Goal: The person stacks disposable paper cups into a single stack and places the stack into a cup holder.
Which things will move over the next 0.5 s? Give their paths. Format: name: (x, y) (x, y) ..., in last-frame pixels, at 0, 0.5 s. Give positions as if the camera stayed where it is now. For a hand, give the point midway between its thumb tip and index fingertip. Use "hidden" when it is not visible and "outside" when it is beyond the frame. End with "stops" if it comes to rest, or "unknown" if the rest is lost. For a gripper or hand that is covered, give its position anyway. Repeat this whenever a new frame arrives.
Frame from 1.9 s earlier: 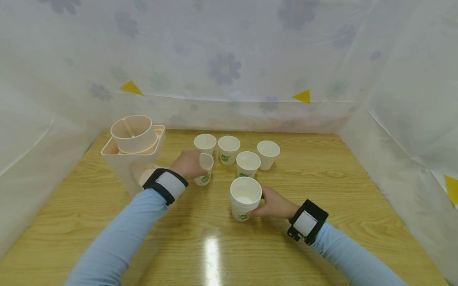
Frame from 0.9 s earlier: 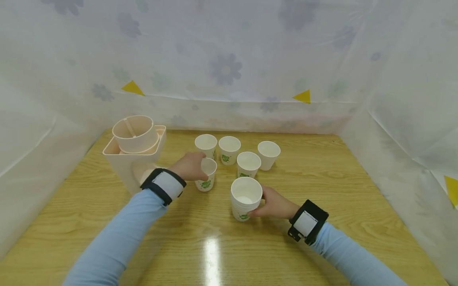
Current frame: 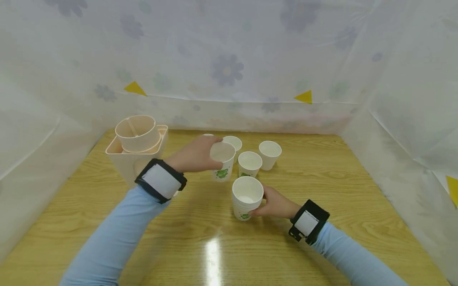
white paper cup with green logo: (223, 162) (234, 157)
left hand: (224, 152) (237, 148)

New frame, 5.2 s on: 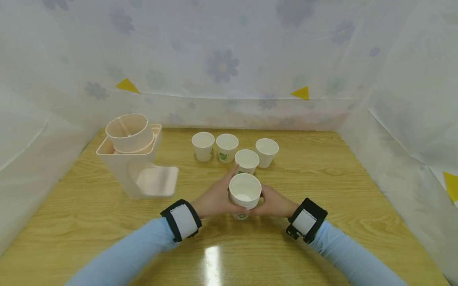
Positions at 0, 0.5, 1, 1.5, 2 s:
white paper cup with green logo: (246, 162) (246, 162) (243, 162) (244, 161) (255, 147)
right hand: (246, 199) (260, 166) (244, 159) (247, 157) (258, 140)

